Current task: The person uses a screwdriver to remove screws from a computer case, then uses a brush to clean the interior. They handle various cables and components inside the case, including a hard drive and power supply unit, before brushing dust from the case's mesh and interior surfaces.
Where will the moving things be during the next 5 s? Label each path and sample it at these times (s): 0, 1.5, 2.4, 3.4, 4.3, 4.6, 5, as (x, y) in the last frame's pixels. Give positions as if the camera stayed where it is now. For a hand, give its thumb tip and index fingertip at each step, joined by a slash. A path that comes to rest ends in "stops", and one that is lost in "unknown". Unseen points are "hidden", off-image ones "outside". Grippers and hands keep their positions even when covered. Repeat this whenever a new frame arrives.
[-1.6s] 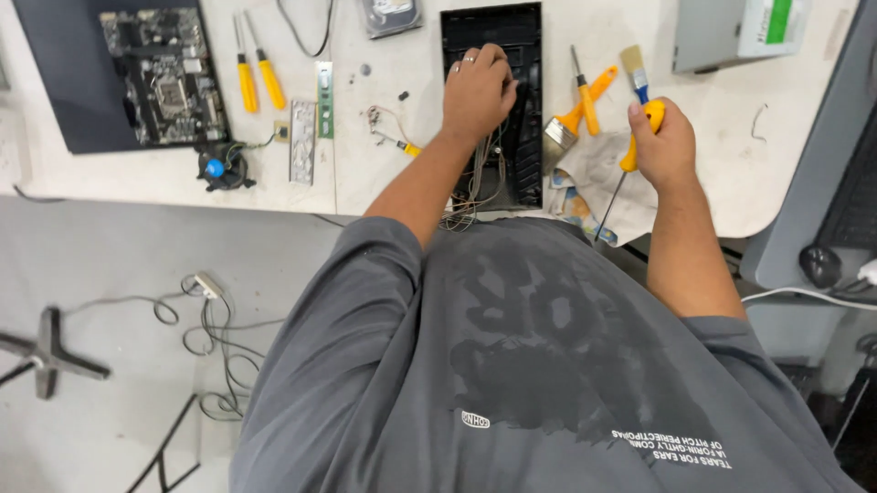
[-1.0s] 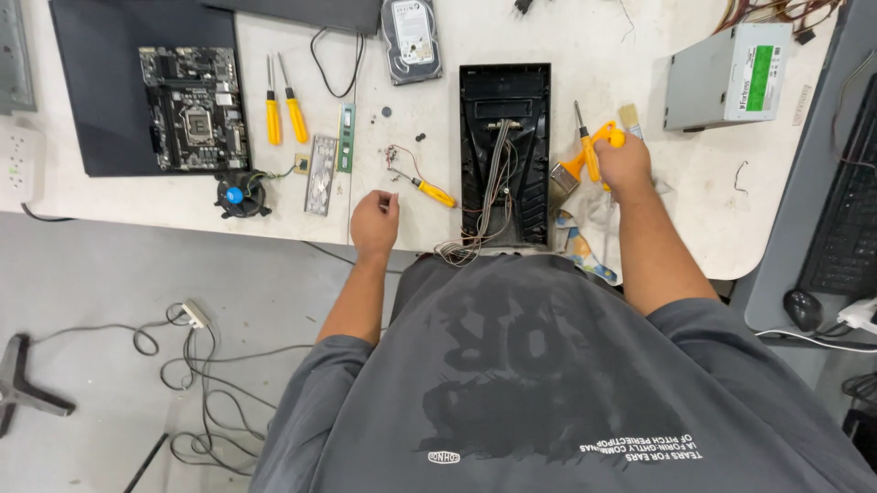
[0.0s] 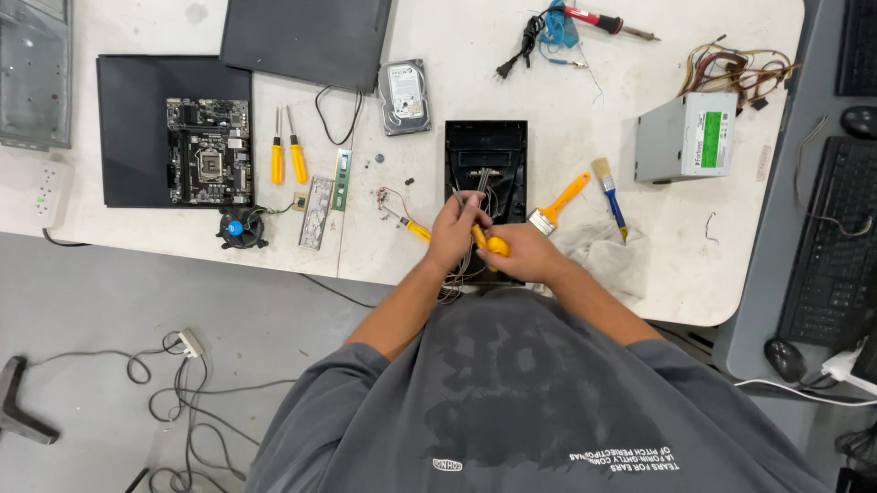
large yellow-handled screwdriver: (499, 249) (542, 195) stops
slim yellow-handled screwdriver: (474, 227) (389, 269) (368, 279) (381, 270) (420, 223) (443, 196) (423, 211)
blue anti-static strap with coiled cord: (558, 33) (565, 85) (577, 90) (562, 121) (534, 140) (528, 146) (519, 180)
red soldering iron with black cord: (592, 19) (592, 19) (554, 22) (565, 30) stops
thin blue and white wire: hidden hidden hidden hidden hidden (497, 140) (477, 138)
left hand: (469, 199)/(481, 198) (385, 237)/(396, 243) (362, 251)/(374, 256) (378, 238)/(388, 244) (515, 170)/(508, 142) (468, 150)/(479, 150) (519, 169)/(525, 164)
right hand: (481, 253)/(488, 242) (563, 105)/(569, 109) (504, 61)/(514, 58) (577, 101)/(577, 97) (581, 84)/(566, 129) (633, 119)/(618, 142) (499, 216)/(504, 182)

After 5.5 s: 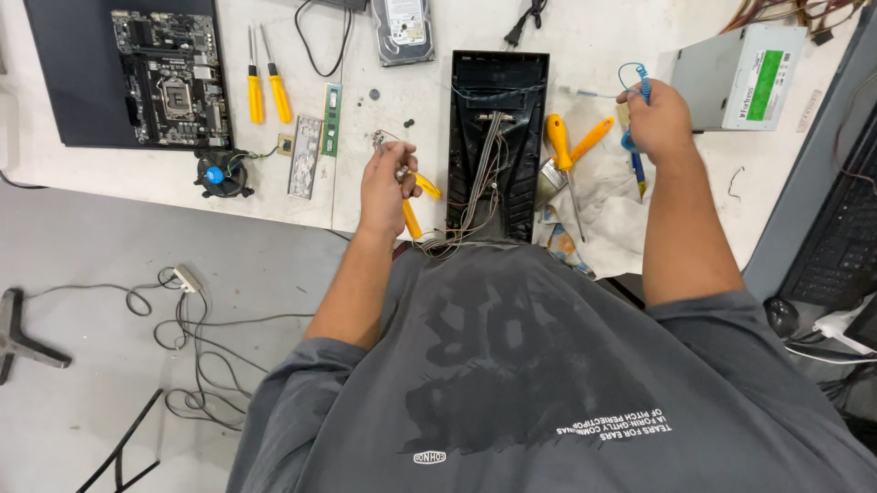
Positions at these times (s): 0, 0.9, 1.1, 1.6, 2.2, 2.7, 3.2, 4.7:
slim yellow-handled screwdriver: (404, 201) (398, 217) (407, 205) (420, 208) (438, 212) (441, 228) (439, 220) hidden
blue anti-static strap with coiled cord: (636, 110) (600, 122) stops
thin blue and white wire: (493, 95) (481, 109) (475, 111) (484, 148) (483, 186) (500, 201) (502, 208) (534, 193)
left hand: (400, 148)/(412, 152) (395, 171)/(404, 172) (423, 151)/(424, 140) (473, 159)/(478, 158) (480, 181)/(478, 182) (477, 190)/(478, 214) (472, 210)/(457, 225) (494, 181)/(498, 197)
right hand: (633, 98)/(620, 103) (505, 105)/(509, 106) (490, 121)/(494, 117) (481, 149)/(483, 139) (511, 147)/(507, 156) (547, 151)/(542, 163) (584, 142)/(580, 155) (572, 150)/(570, 167)

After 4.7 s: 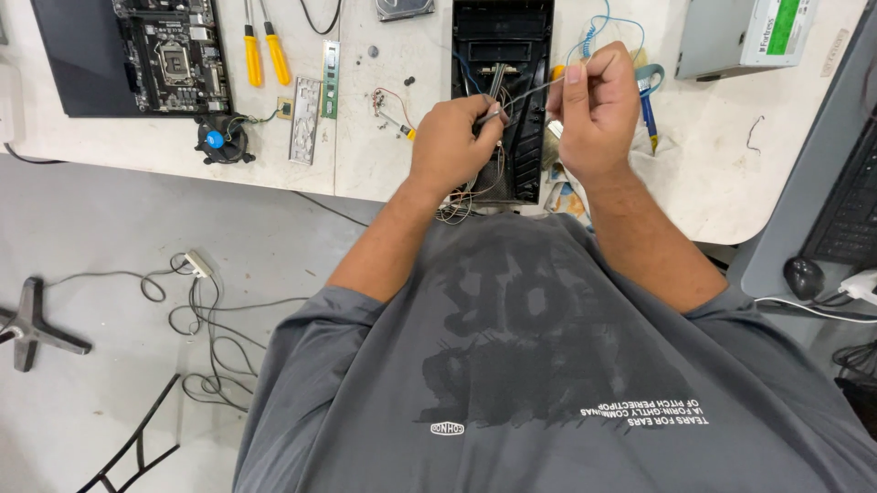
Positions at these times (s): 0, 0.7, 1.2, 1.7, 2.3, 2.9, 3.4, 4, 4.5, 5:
slim yellow-handled screwdriver: hidden hidden hidden hidden hidden hidden (443, 199) (407, 187) (401, 174) hidden
thin blue and white wire: (532, 92) (491, 110) (508, 104) (501, 116) (492, 129) (501, 130) (513, 136) (504, 145) (509, 165) (486, 160)
left hand: (494, 114)/(499, 133) (496, 112)/(492, 142) (495, 126)/(500, 115) (486, 129)/(493, 124) (465, 129)/(471, 140) (468, 142)/(464, 164) (472, 165)/(471, 190) (443, 149)/(436, 178) (433, 129)/(422, 176) (473, 137)/(473, 143)
right hand: (574, 63)/(574, 84) (493, 111)/(494, 115) (512, 86)/(529, 102) (506, 109)/(493, 90) (514, 130)/(526, 137) (538, 123)/(546, 125) (550, 106)/(551, 113) (597, 113)/(598, 111) (596, 146)/(588, 145) (506, 158)/(501, 177)

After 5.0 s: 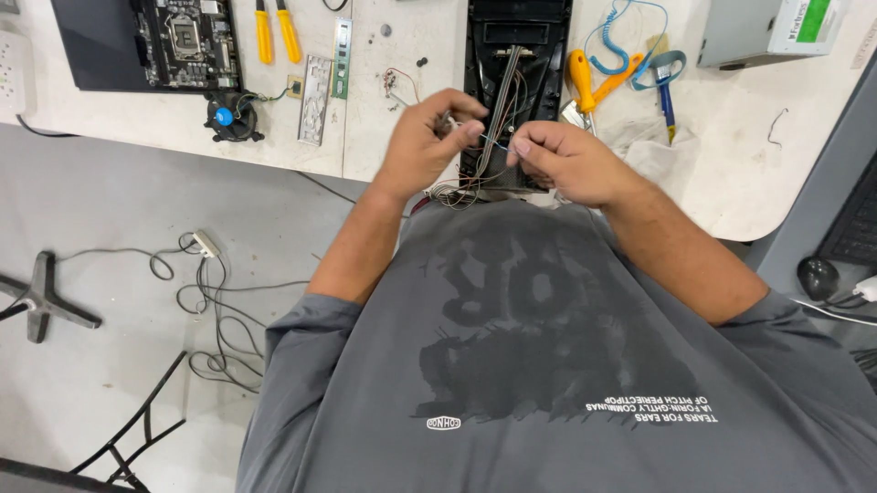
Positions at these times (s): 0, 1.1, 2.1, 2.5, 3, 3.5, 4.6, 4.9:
slim yellow-handled screwdriver: hidden (454, 143) (439, 129) (462, 142) (468, 134) (460, 134) (457, 127) (396, 115)
thin blue and white wire: (497, 144) (506, 129) (482, 112) (510, 120) (506, 114) (510, 117) (512, 94) (425, 84)
left hand: (484, 120)/(484, 126) (495, 112)/(490, 114) (461, 79)/(446, 112) (505, 120)/(504, 122) (507, 99)/(489, 116) (511, 109)/(502, 122) (483, 79)/(469, 100) (436, 69)/(422, 80)
right hand: (517, 143)/(511, 163) (518, 138)/(503, 150) (509, 132)/(500, 127) (511, 131)/(503, 148) (508, 123)/(509, 140) (512, 127)/(507, 141) (533, 104)/(532, 110) (582, 84)/(572, 90)

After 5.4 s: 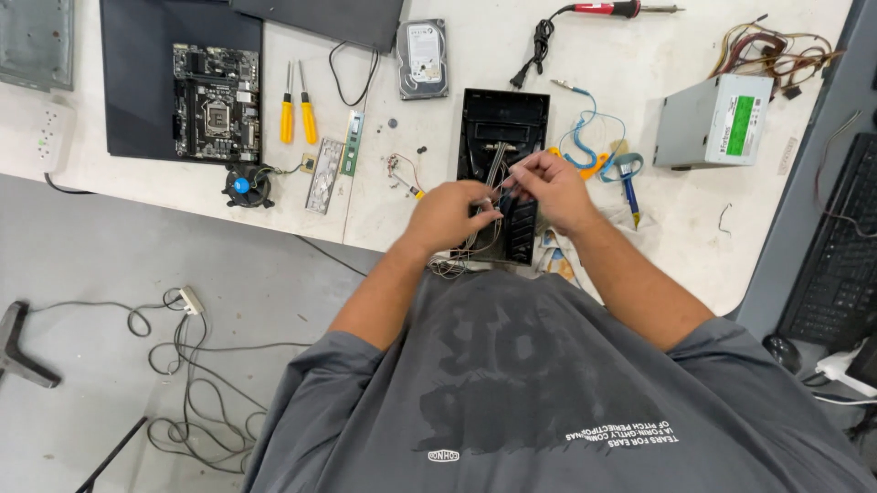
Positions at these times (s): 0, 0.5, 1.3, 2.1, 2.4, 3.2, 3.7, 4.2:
slim yellow-handled screwdriver: hidden hidden (340, 237) (438, 212) (411, 214) (449, 224) (575, 228) (579, 216)
thin blue and white wire: (502, 189) (469, 208) (372, 226) hidden hidden hidden hidden hidden
left hand: (496, 215)/(497, 202) (421, 216)/(415, 218) (342, 198)/(346, 208) (470, 187)/(465, 190) (434, 188)/(431, 191) (441, 199)/(462, 195) (498, 173)/(484, 170) (496, 167)/(485, 174)
right hand: (513, 169)/(517, 171) (537, 167)/(537, 174) unknown

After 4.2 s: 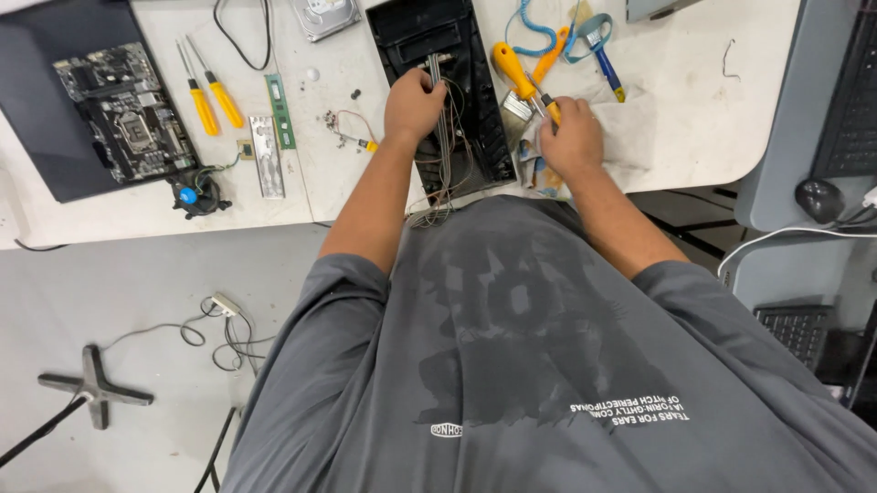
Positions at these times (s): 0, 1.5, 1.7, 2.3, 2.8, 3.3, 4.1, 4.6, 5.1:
grey cable bundle with small port board: (444, 112) (426, 118) (429, 115) (447, 118) (451, 120) (447, 120) (356, 160) (426, 153) (426, 152)
black computer case front panel: (445, 93) (447, 101) (446, 103) (446, 103) (446, 101) (444, 104) (436, 114) (437, 118) (429, 120)
left hand: (438, 83)/(427, 95) (422, 80)/(431, 59) (425, 79)/(434, 60) (427, 83)/(435, 68) (425, 87)/(430, 73) (426, 82)/(432, 73) (338, 157)/(337, 136) (404, 141)/(410, 115) (401, 138)/(409, 132)
right hand: (546, 117)/(554, 103) (453, 99)/(458, 87) (454, 82)/(456, 74) (470, 92)/(467, 71) (473, 99)/(459, 69) (472, 103)/(453, 73) (453, 119)/(452, 115) (429, 94)/(439, 94) (423, 95)/(433, 98)

